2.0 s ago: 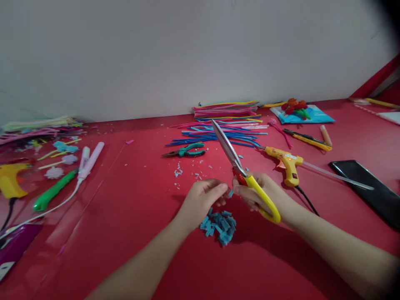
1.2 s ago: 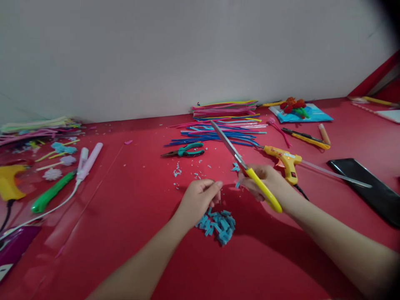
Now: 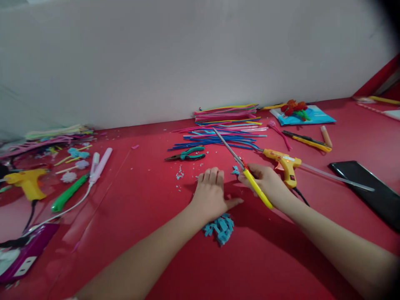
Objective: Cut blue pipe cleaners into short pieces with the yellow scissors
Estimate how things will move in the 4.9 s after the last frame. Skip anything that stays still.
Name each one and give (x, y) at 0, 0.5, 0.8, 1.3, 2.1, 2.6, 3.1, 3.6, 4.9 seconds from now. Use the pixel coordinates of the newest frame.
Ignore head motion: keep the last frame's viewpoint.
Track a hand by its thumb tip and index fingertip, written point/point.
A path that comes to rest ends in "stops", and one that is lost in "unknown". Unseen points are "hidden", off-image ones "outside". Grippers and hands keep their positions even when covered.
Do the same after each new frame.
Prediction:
yellow-handled scissors: (244, 168) (250, 166) (245, 169) (240, 172) (233, 182) (233, 182) (230, 182) (230, 186) (229, 186)
short light blue pipe cleaner piece: hidden (190, 211) (190, 211) (190, 211) (223, 189) (226, 189) (219, 188) (199, 169) (195, 167)
left hand: (220, 200)/(204, 173) (176, 168)/(171, 161) (184, 182)/(183, 186) (162, 206)/(165, 207) (200, 192)/(198, 192) (204, 194)/(206, 197) (203, 191)/(203, 191) (183, 176)/(183, 174) (180, 175)/(180, 172)
right hand: (219, 177)/(222, 179) (222, 174)/(225, 176) (218, 177)/(221, 178) (215, 179)/(218, 180) (208, 192)/(210, 191) (210, 191)/(212, 191) (205, 189)/(210, 189) (211, 195)/(221, 189) (211, 196)/(223, 191)

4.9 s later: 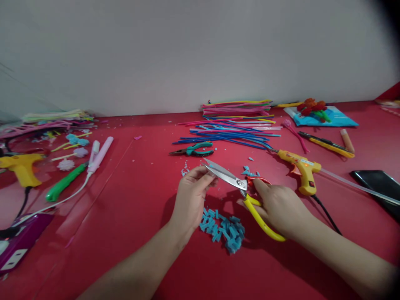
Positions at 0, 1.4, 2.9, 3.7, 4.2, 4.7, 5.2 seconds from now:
yellow-handled scissors: (244, 189) (264, 177) (243, 187) (244, 187) (247, 185) (266, 175) (248, 187)
short light blue pipe cleaner piece: (211, 167) (246, 197) (209, 165) (209, 165) (214, 167) (245, 196) (234, 186)
left hand: (192, 174)/(192, 170) (223, 198)/(225, 201) (190, 172)/(190, 170) (190, 173)/(190, 168) (195, 174)/(195, 171) (221, 197)/(223, 200) (213, 191)/(212, 189)
right hand: (224, 199)/(236, 195) (225, 191)/(224, 192) (224, 197)/(234, 193) (225, 198)/(236, 194) (224, 194)/(232, 193) (226, 188)/(224, 192) (219, 198)/(230, 195)

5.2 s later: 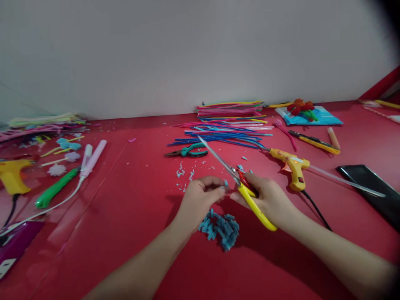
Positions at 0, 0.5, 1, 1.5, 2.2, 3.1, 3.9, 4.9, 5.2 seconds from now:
yellow-handled scissors: (239, 184) (235, 185) (235, 185) (235, 185) (250, 174) (243, 182) (235, 184) stops
short light blue pipe cleaner piece: (226, 183) (202, 165) (201, 165) (201, 165) (231, 186) (214, 171) (201, 164) (200, 165) (206, 168)
left hand: (206, 189)/(205, 188) (185, 175)/(185, 173) (184, 174)/(185, 171) (184, 173)/(185, 170) (209, 190)/(212, 190) (196, 179)/(194, 176) (182, 173)/(183, 171) (181, 172)/(182, 170) (187, 172)/(188, 171)
right hand: (212, 196)/(223, 193) (216, 196)/(225, 189) (218, 196)/(227, 190) (218, 195)/(228, 192) (215, 186)/(215, 186) (217, 192)/(225, 190) (217, 195)/(227, 190) (217, 195)/(228, 191) (214, 195)/(225, 196)

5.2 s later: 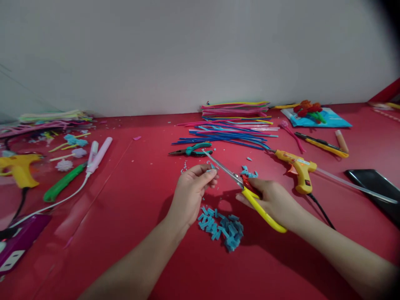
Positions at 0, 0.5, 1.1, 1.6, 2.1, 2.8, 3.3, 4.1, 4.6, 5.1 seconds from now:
yellow-handled scissors: (243, 187) (256, 174) (255, 169) (254, 170) (247, 187) (244, 185) (241, 185) (241, 185) (241, 185) (257, 177)
short light blue pipe cleaner piece: (212, 167) (242, 195) hidden hidden hidden hidden hidden hidden hidden hidden
short light blue pipe cleaner piece: hidden hidden hidden hidden (237, 193) (217, 169) (208, 163) (208, 163) (208, 163) (236, 188)
left hand: (193, 172)/(194, 170) (221, 197)/(222, 199) (191, 179)/(193, 185) (197, 210)/(202, 213) (213, 195)/(213, 195) (196, 172)/(197, 172) (188, 170)/(191, 168) (189, 170)/(191, 165) (188, 169)/(190, 165) (211, 186)/(214, 191)
right hand: (219, 195)/(231, 197) (222, 188)/(224, 193) (238, 172)/(243, 176) (236, 177)/(244, 180) (220, 195)/(221, 196) (221, 196)/(230, 189) (221, 197)/(231, 191) (222, 197)/(231, 192) (222, 196)/(233, 192) (221, 187)/(220, 188)

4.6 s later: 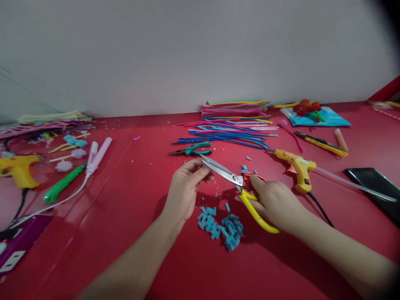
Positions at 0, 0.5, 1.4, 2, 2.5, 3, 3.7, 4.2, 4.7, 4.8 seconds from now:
yellow-handled scissors: (241, 184) (255, 176) (246, 183) (240, 183) (240, 184) (240, 183) (244, 182) (255, 176) (252, 178) (249, 182)
short light blue pipe cleaner piece: (207, 163) (234, 187) (233, 192) (206, 163) (206, 162) (206, 162) (210, 164) (239, 194) (232, 184) (224, 176)
left hand: (188, 169)/(189, 165) (210, 186)/(213, 191) (217, 193)/(216, 194) (187, 168)/(189, 168) (186, 167)/(189, 167) (186, 168)/(189, 166) (191, 170)/(192, 168) (219, 196)/(221, 201) (212, 188)/(209, 187) (204, 181)/(200, 179)
right hand: (222, 195)/(232, 191) (220, 187)/(219, 187) (218, 193)/(226, 194) (220, 195)/(230, 190) (221, 195)/(231, 190) (222, 194)/(231, 190) (222, 190)/(231, 189) (221, 192)/(222, 192) (221, 190)/(228, 190) (221, 193)/(230, 190)

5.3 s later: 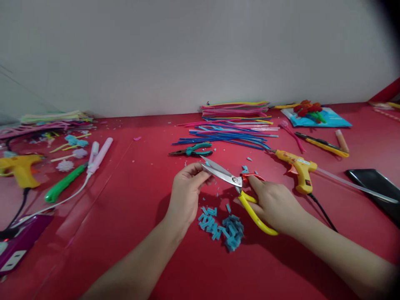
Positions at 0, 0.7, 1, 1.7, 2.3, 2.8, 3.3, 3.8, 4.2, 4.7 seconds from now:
yellow-handled scissors: (240, 186) (241, 185) (240, 185) (240, 186) (247, 183) (255, 177) (251, 179) (239, 186) stops
short light blue pipe cleaner piece: (208, 165) (207, 165) (207, 164) (207, 164) (219, 170) (242, 196) (236, 190) (209, 166) stops
left hand: (189, 172)/(190, 171) (188, 171)/(189, 170) (188, 171)/(188, 170) (188, 170)/(188, 168) (199, 176)/(199, 174) (214, 190)/(217, 199) (215, 190)/(214, 190) (189, 171)/(190, 169) stops

